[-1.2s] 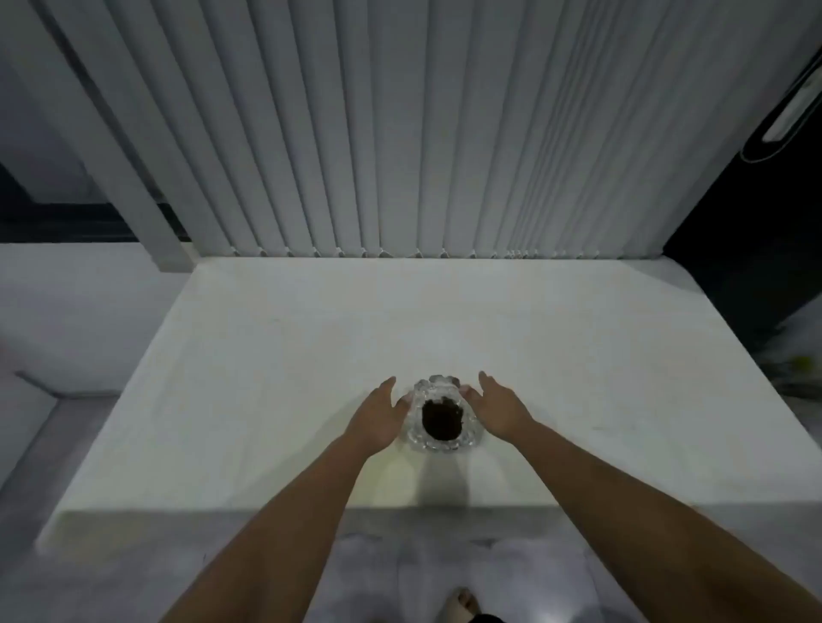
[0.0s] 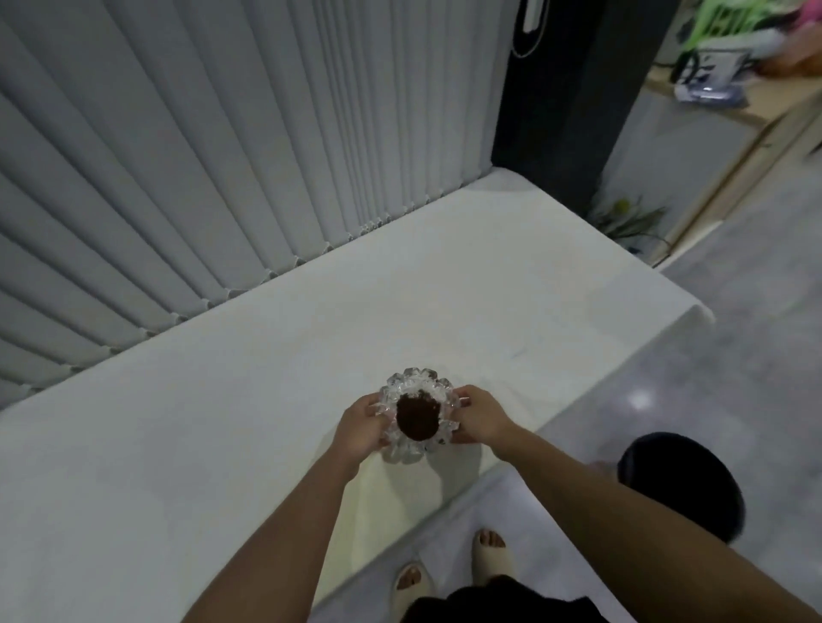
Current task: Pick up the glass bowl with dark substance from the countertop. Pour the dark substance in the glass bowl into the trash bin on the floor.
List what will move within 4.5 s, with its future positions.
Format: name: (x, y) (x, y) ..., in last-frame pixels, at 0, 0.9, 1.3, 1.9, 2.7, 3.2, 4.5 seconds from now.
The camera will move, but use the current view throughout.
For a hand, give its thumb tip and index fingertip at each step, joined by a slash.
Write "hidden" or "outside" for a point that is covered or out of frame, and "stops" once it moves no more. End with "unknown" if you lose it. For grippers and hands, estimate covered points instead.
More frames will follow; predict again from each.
clear scalloped glass bowl: (417, 414) (741, 476) outside (746, 477) (706, 491) (689, 500) (670, 504)
left hand: (387, 417)/(383, 398) (694, 452)/(688, 432) (795, 467)/(790, 448) (709, 460)/(721, 455) (682, 472)/(695, 469) (643, 460)/(638, 438) (636, 452)/(640, 440)
right hand: (448, 409)/(446, 403) (764, 506)/(750, 490) outside (757, 504)/(762, 483) (705, 507)/(712, 485) (689, 519)/(697, 498) (678, 522)/(678, 500)

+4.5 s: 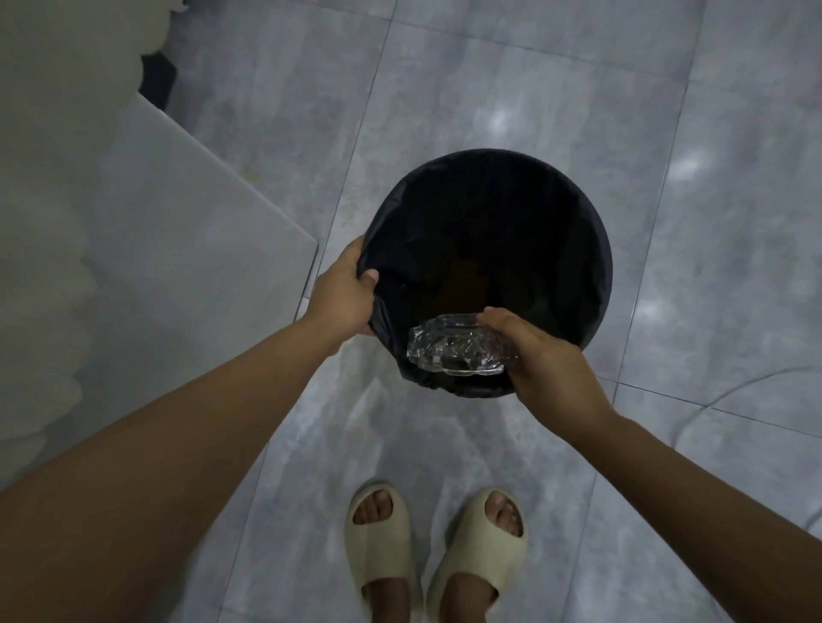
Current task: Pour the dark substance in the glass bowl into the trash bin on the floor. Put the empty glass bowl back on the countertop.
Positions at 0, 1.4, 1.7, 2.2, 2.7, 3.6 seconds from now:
clear scalloped glass bowl: (461, 346) (497, 301) hidden hidden hidden hidden
left hand: (371, 268)/(374, 230) (380, 249)/(389, 237) unknown
right hand: (497, 356)/(481, 313) (581, 365)/(557, 299) unknown

